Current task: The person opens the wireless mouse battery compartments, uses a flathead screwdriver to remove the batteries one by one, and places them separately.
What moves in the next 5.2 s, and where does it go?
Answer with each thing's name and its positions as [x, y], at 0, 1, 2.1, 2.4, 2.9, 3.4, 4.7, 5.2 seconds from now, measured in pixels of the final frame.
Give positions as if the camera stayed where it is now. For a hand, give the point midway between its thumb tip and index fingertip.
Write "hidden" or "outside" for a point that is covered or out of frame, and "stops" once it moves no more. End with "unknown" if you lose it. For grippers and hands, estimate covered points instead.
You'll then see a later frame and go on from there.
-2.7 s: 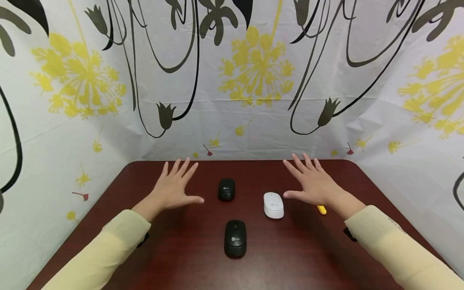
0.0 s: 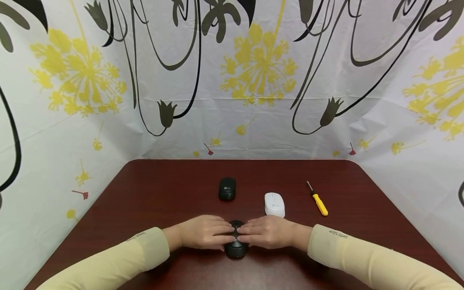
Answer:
black wireless mouse: [236, 239] [235, 238] [237, 218] [237, 219] [238, 221] [238, 223] stops
left hand: [235, 244] [235, 239] [236, 214] [236, 210] [236, 210] [236, 212] [238, 217] [239, 218]
right hand: [247, 242] [247, 238] [249, 216] [248, 213] [249, 211] [250, 215] [247, 211] [241, 214]

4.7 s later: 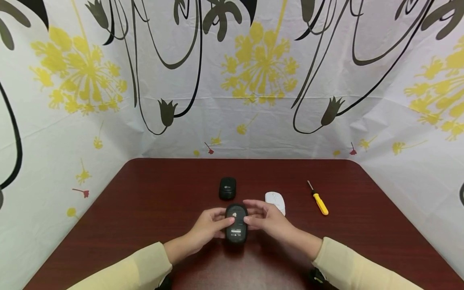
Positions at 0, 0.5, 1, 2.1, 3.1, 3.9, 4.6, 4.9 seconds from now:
black battery cover: [239, 209] [240, 210] [241, 211] [241, 209] [241, 202] [258, 203] [266, 224] [266, 230]
right hand: [247, 210] [242, 213] [242, 214] [243, 211] [248, 200] [264, 202] [272, 222] [273, 229]

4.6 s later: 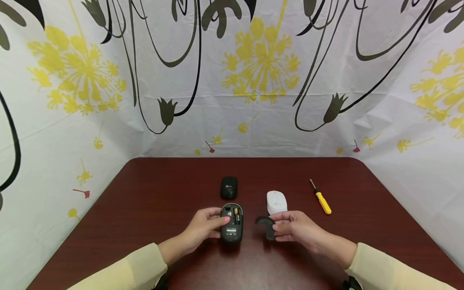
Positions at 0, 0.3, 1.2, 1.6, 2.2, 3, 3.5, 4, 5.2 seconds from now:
black battery cover: [268, 224] [268, 231] [270, 238] stops
right hand: [274, 223] [275, 229] [277, 238] [278, 239] [279, 240] [279, 240] [281, 233] [291, 208] [331, 193]

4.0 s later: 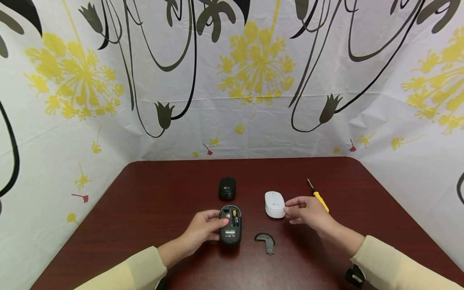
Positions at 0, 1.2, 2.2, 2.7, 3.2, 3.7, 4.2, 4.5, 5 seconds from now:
yellow-handled flathead screwdriver: [318, 196] [318, 196] [319, 197] [320, 197] [320, 196] [315, 186] [297, 185] [290, 184] [276, 192]
right hand: [289, 208] [328, 192] [325, 202] [326, 202] [327, 199] [322, 190] [307, 187] [301, 188] [290, 189]

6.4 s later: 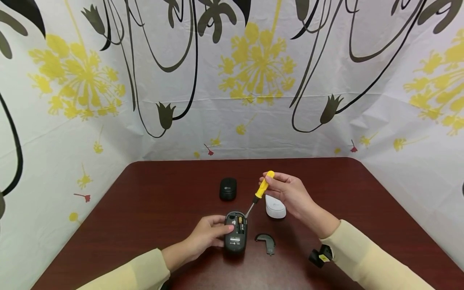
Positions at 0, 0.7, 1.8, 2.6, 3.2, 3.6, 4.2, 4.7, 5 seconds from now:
yellow-handled flathead screwdriver: [260, 192] [253, 195] [243, 207] [249, 196] [252, 196] [252, 198] [252, 200] stops
gold and black battery: [240, 224] [240, 223] [240, 225] [242, 227] [243, 230] stops
right hand: [268, 176] [260, 181] [243, 203] [253, 182] [257, 181] [257, 184] [257, 186] [257, 190] [256, 192]

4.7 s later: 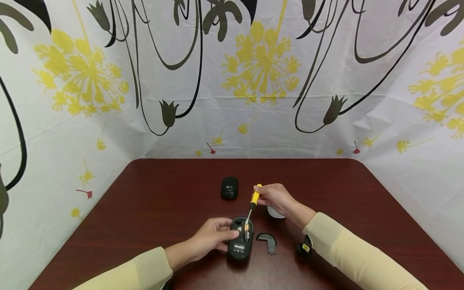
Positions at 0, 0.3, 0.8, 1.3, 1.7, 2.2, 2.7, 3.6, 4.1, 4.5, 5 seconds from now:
yellow-handled flathead screwdriver: [254, 201] [254, 203] [254, 198] [257, 191] [253, 196] [246, 204] [252, 195] [256, 199] [255, 201] [254, 195] [255, 199]
right hand: [259, 189] [258, 192] [260, 183] [265, 173] [259, 182] [248, 199] [257, 180] [262, 184] [262, 186] [262, 179] [260, 184]

